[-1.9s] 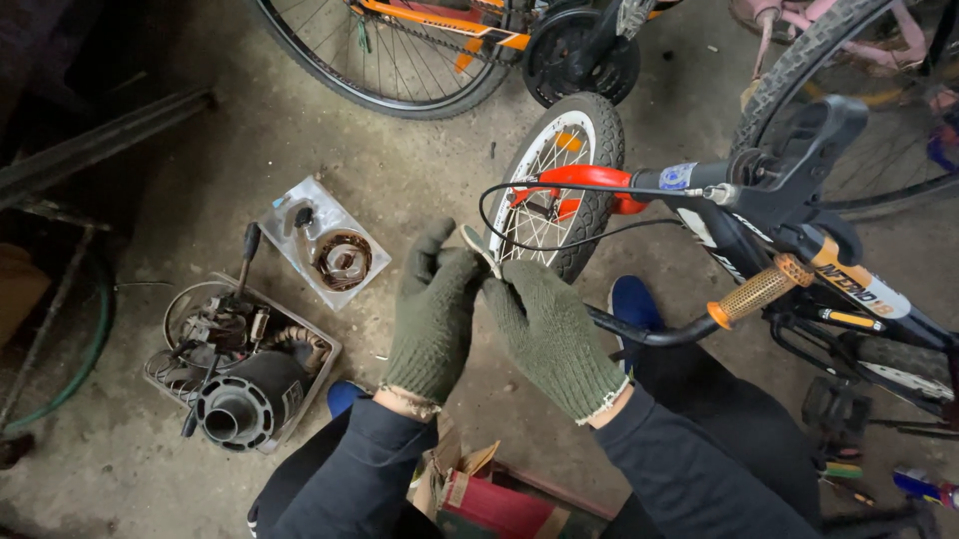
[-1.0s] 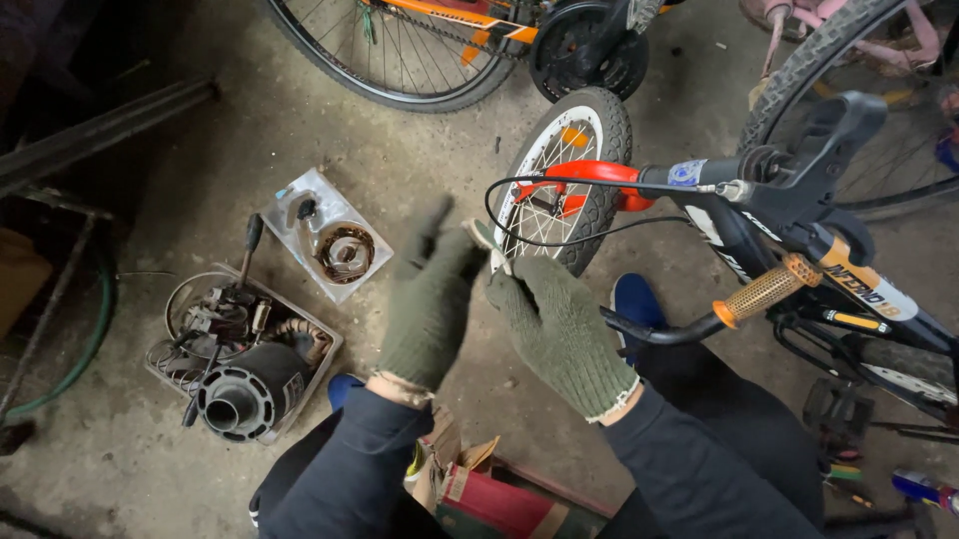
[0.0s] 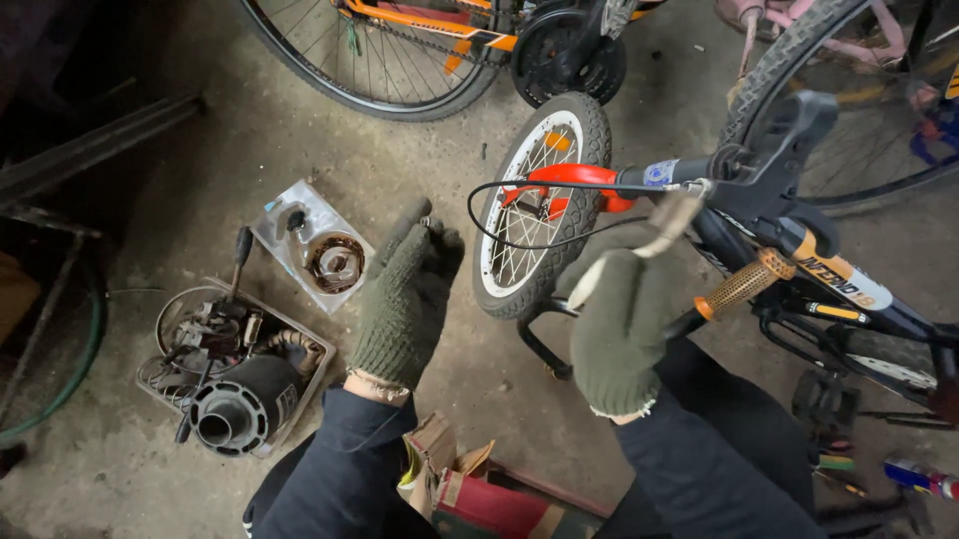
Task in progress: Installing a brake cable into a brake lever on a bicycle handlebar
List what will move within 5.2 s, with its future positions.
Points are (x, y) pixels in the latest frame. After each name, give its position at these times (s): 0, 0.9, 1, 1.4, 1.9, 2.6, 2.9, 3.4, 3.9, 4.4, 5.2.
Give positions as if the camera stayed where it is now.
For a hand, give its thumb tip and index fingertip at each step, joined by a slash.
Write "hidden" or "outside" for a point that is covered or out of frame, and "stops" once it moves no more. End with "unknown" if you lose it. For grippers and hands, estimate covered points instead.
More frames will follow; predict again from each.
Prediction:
white and green toothbrush: (641, 252) (702, 254) (710, 250) (730, 241) (538, 353) (509, 368) (502, 363) (500, 357) (501, 356) (501, 354) (513, 342)
dark grey brake lever: (772, 165) (772, 165) (772, 165) (739, 149) (530, 307) (499, 330) (494, 331) (492, 327) (495, 323) (500, 318) (512, 306)
black brake cable: (505, 243) (505, 243) (505, 243) (499, 245) (512, 249) (519, 251) (524, 249) (523, 251) (526, 252) (529, 253) (536, 252)
small metal bolt: (426, 222) (440, 231) (443, 231) (434, 228) (405, 217) (399, 230) hidden hidden hidden hidden hidden
left hand: (418, 231)/(419, 203) (434, 235)/(441, 208) (434, 240)/(444, 210) (425, 237)/(435, 206) (398, 222)/(402, 194) (393, 236)/(409, 219) (428, 283)/(446, 283) (455, 306)/(451, 306) (461, 305)/(468, 301) (463, 308)/(475, 285) (480, 307)/(480, 252)
right hand: (586, 270)/(578, 252) (761, 225)/(704, 260) (784, 212)/(718, 262) (679, 207)/(666, 201) (508, 358)/(506, 265) (509, 340)/(488, 286) (506, 341)/(478, 279) (510, 327)/(491, 280) (515, 329)/(490, 279) (514, 321)/(501, 287) (518, 295)/(511, 267)

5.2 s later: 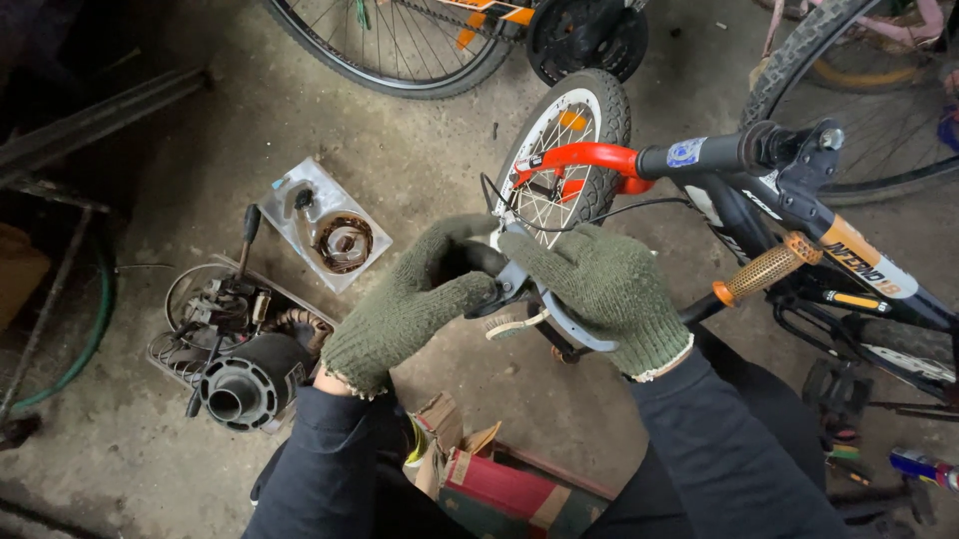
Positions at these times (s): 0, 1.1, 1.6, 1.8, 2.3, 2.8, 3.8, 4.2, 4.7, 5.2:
white and green toothbrush: (524, 322) (531, 312) (528, 313) (553, 296) (569, 287) (636, 233) (615, 237) (635, 223) (593, 252) (614, 236)
dark grey brake lever: (524, 284) (529, 278) (529, 272) (501, 227) (494, 211) (475, 199) (532, 211) (511, 204) (497, 196) (503, 194)
black brake cable: (548, 229) (547, 229) (607, 210) (623, 203) (627, 204) (537, 229) (546, 227) (550, 227) (542, 227) (554, 226)
left hand: (491, 285)/(491, 228) (486, 270)/(501, 212) (502, 270)/(502, 207) (465, 246)/(470, 181) (461, 241)/(476, 188) (468, 232)/(473, 196) (534, 247)/(540, 199) (505, 239)/(512, 206) (474, 231)/(492, 203) (485, 230)/(497, 202)
right hand: (531, 274)/(522, 244) (560, 251)/(512, 221) (556, 252)/(520, 221) (516, 277)/(542, 198) (545, 254)/(542, 206) (603, 228)/(601, 207) (607, 195)/(574, 200) (594, 210)/(571, 202) (591, 213)/(572, 199) (659, 191)/(590, 198)

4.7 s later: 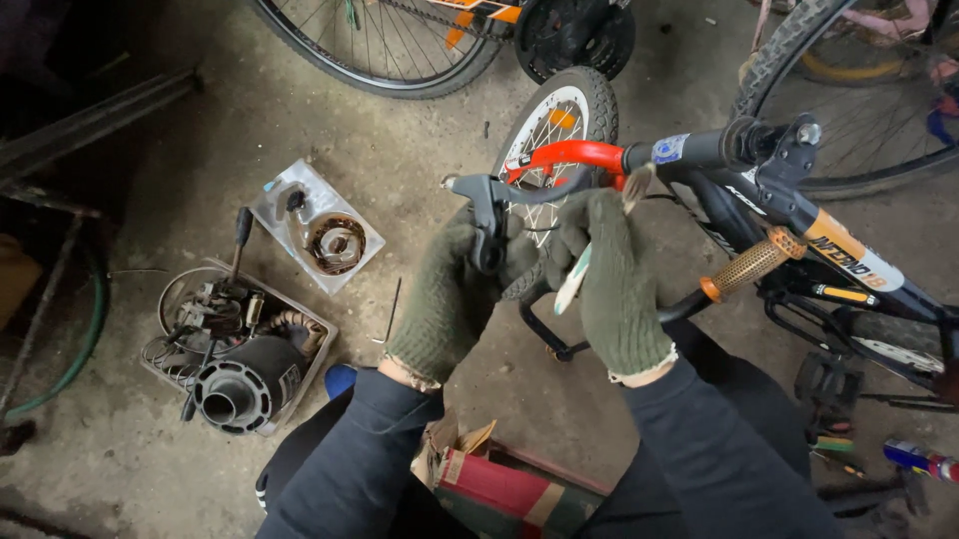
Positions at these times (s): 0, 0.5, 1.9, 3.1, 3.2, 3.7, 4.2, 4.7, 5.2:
white and green toothbrush: (590, 255) (611, 238) (475, 244) (483, 247) (482, 247) (487, 249) stops
dark grey brake lever: (494, 199) (501, 197) (392, 179) (399, 179) (400, 179) (405, 179) stops
black brake cable: (539, 229) (552, 228) (560, 224) (541, 233) stops
metal hex key: hidden hidden hidden (768, 157) (770, 164) (764, 199) stops
left hand: (472, 234)/(490, 206) (483, 233)/(494, 205) (380, 210)/(391, 197) (383, 214)/(404, 199) (385, 214)/(406, 198) (394, 211)/(413, 198) stops
right hand: (588, 215)/(569, 202) (655, 193)/(587, 200) (496, 268)/(496, 231) (737, 197)/(761, 173) (755, 200)/(768, 190) (804, 187)/(804, 186) (783, 197)/(796, 190) (779, 201)/(801, 193) (783, 204)/(786, 187)

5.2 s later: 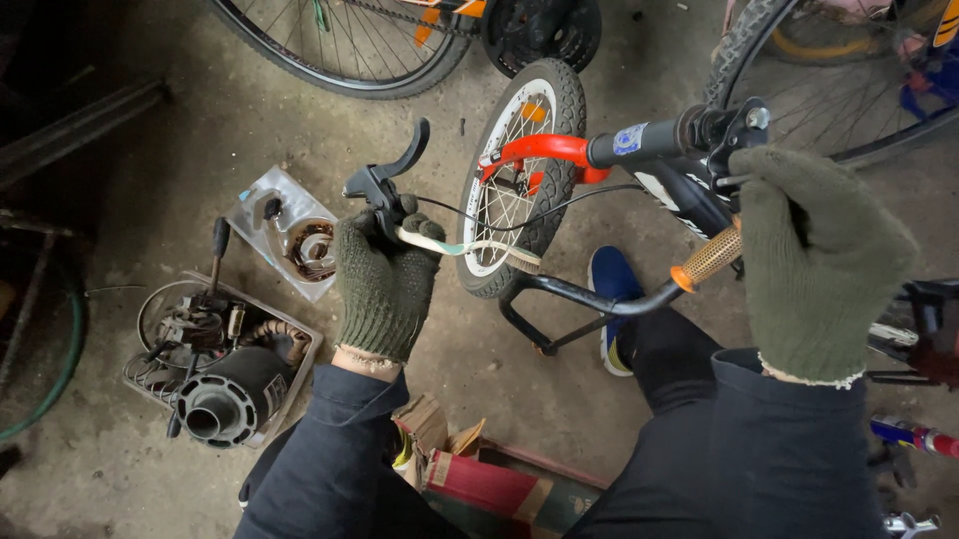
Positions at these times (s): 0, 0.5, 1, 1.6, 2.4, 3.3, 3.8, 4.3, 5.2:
white and green toothbrush: (469, 246) (468, 247) (470, 247) (488, 250) (528, 264) (539, 266) (538, 264) (508, 254) (553, 268)
dark grey brake lever: (382, 180) (381, 182) (383, 180) (401, 177) (451, 173) (461, 174) (460, 172) (432, 168) (433, 174)
black brake cable: (523, 225) (522, 226) (524, 225) (530, 219) (555, 207) (561, 203) (563, 201) (560, 201) (555, 198)
metal hex key: (731, 181) (727, 181) (726, 181) (762, 177) (723, 177) (722, 176) (741, 174) hidden hidden
left hand: (371, 215)/(392, 198) (369, 217)/(389, 201) (370, 216)/(391, 199) (388, 213)/(411, 196) (435, 210)/(455, 197) (466, 228)/(467, 208) (445, 212)/(465, 202) (419, 202)/(445, 189) (419, 205)/(440, 203)
right hand: (755, 180)/(756, 162) (739, 173)/(753, 174) (757, 177)/(755, 152) (738, 173)/(759, 160) (735, 177)/(760, 163) (735, 173)/(760, 160) (715, 183)/(763, 152) (681, 281)/(675, 281) (544, 264)/(520, 244)

